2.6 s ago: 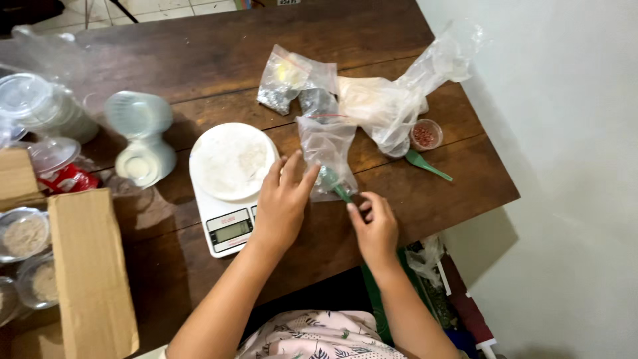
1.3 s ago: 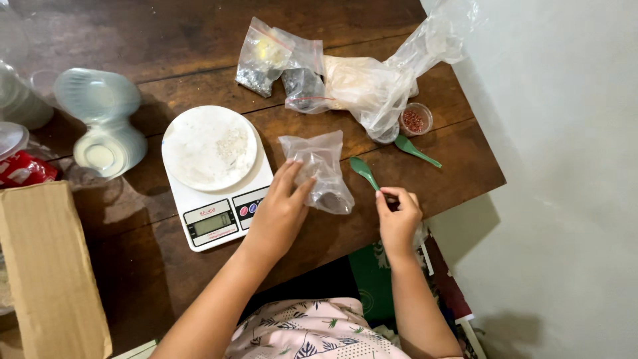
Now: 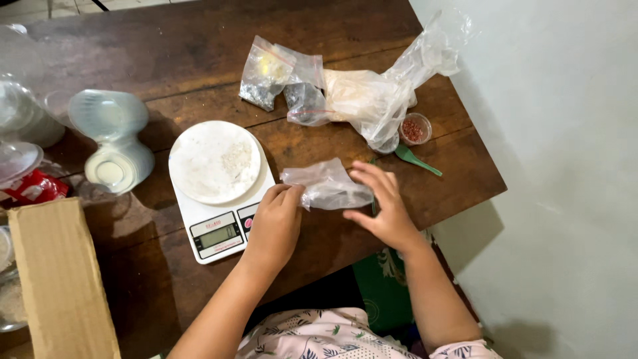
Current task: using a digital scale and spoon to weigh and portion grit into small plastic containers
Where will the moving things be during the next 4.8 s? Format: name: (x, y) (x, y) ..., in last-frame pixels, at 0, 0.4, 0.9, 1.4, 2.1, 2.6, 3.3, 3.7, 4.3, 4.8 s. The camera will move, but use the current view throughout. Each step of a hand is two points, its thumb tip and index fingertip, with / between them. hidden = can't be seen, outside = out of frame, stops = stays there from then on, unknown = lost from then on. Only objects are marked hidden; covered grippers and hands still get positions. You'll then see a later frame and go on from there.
small crumpled clear plastic bag: (327, 185) (335, 160) (350, 46) (342, 52) (350, 52) stops
plastic bag of tan grit: (363, 102) (363, 102) (363, 102) (363, 102) (363, 102) (363, 97) (351, 94) (340, 104) (331, 126) (331, 148)
left hand: (295, 203)/(302, 190) (310, 177)/(296, 150) (354, 175)/(357, 169) (335, 182)/(337, 173) (331, 191)/(338, 181) (381, 132)/(370, 123) (315, 98)/(318, 96) (300, 94)/(305, 93) (296, 77)/(302, 75) (314, 128)/(319, 127)
right hand: (343, 214)/(351, 173) (364, 161)/(357, 153) (370, 42)/(364, 46) (348, 80)/(349, 49) (419, 83)/(403, 71) (402, 110)/(395, 95) (369, 71)/(370, 64) (357, 71)/(360, 67) (357, 95)/(363, 92) (356, 136)/(351, 133)

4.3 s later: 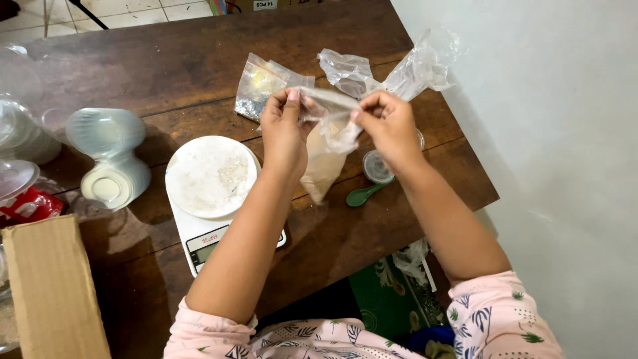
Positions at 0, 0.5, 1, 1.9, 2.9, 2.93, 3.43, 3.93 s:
plastic bag of tan grit: (328, 140) (328, 160) (324, 161) (318, 156) (321, 156) stops
left hand: (293, 94)/(299, 91) (311, 142)/(316, 140) (285, 155)/(288, 156) (298, 156)/(271, 128) (325, 188)/(325, 183) (326, 188)/(325, 182) (307, 160)/(311, 148) (314, 187)/(310, 137)
right hand: (353, 111)/(359, 107) (352, 149)/(347, 146) (355, 151)/(352, 148) (351, 149)/(357, 131) (345, 128)/(342, 128) (344, 130)/(342, 128) (336, 168)/(327, 145) (337, 184)/(328, 135)

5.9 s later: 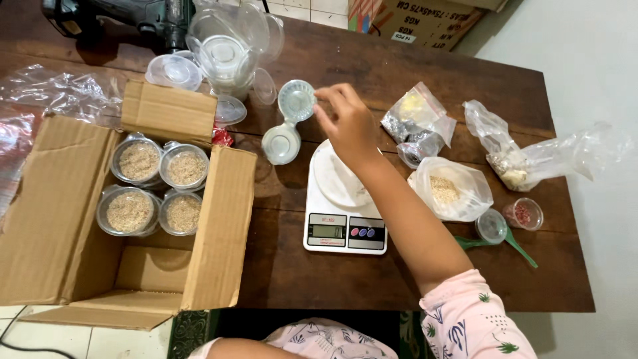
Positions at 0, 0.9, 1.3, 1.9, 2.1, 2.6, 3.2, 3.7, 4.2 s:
left hand: outside (312, 169)/(302, 141) (312, 169)/(302, 143) (314, 172)/(304, 145) (313, 171)/(303, 144) (306, 166)/(297, 141) (309, 156)/(280, 134) (309, 155)/(270, 134) (314, 158)/(273, 130)
right hand: (316, 108)/(316, 97) (306, 92)/(304, 85) (308, 88)/(306, 84) (313, 89)/(311, 91) (308, 91)/(306, 84) (309, 93)/(306, 84) (291, 127)/(294, 110) (296, 162)/(290, 137) (317, 110)/(307, 106)

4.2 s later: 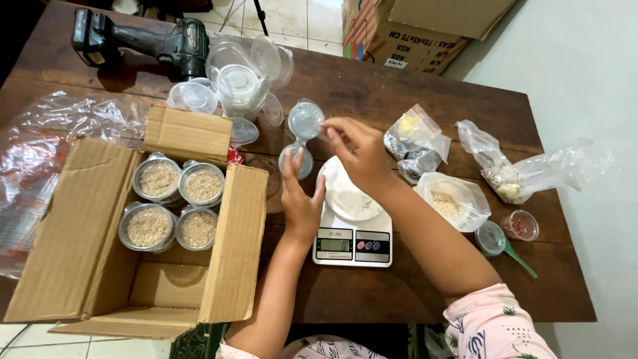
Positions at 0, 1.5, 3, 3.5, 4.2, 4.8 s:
green plastic spoon: (481, 254) (481, 254) (481, 254) (475, 259) (504, 251) (507, 216)
small clear cup with hinged lid: (302, 140) (372, 203) (368, 191) (367, 192) (364, 186) (362, 187)
left hand: (323, 174)/(287, 149) (372, 196)/(380, 197) (363, 180)/(369, 177) (361, 180)/(367, 179) stops
right hand: (329, 131)/(320, 127) (413, 192)/(416, 168) (493, 259)/(503, 256) (493, 256)/(498, 256) (519, 266)/(525, 268) (510, 206)/(509, 205)

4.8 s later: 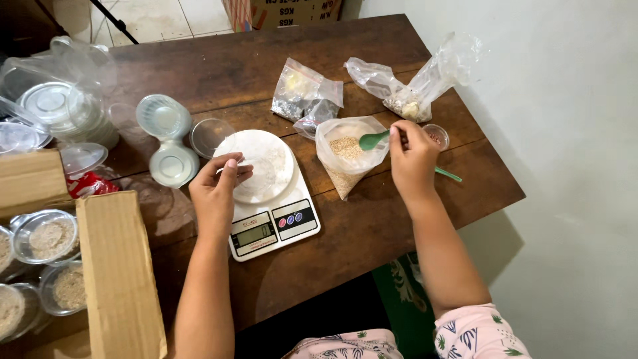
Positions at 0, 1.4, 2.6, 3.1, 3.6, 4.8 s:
green plastic spoon: (376, 139) (371, 145) (275, 149) (265, 153) (264, 155) (362, 154)
small clear cup with hinged lid: (242, 168) (244, 166) (259, 159) (260, 164) stops
left hand: (233, 162)/(240, 158) (234, 161)/(242, 159) (238, 144)/(246, 143) (245, 142)/(244, 144) (241, 141)/(236, 143) (289, 331)/(285, 338)
right hand: (393, 128)/(391, 126) (398, 143)/(398, 141) (294, 136)/(292, 139) (272, 155)/(268, 153) (271, 156)/(265, 156) (390, 201)/(388, 193)

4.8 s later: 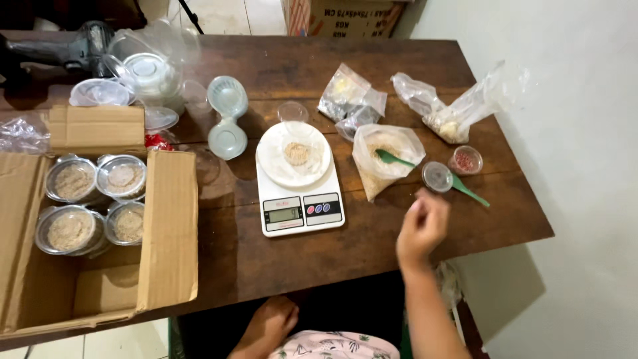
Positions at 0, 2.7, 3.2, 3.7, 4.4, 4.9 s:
green plastic spoon: (393, 159) (393, 159) (393, 159) (393, 159) (393, 159) (396, 145)

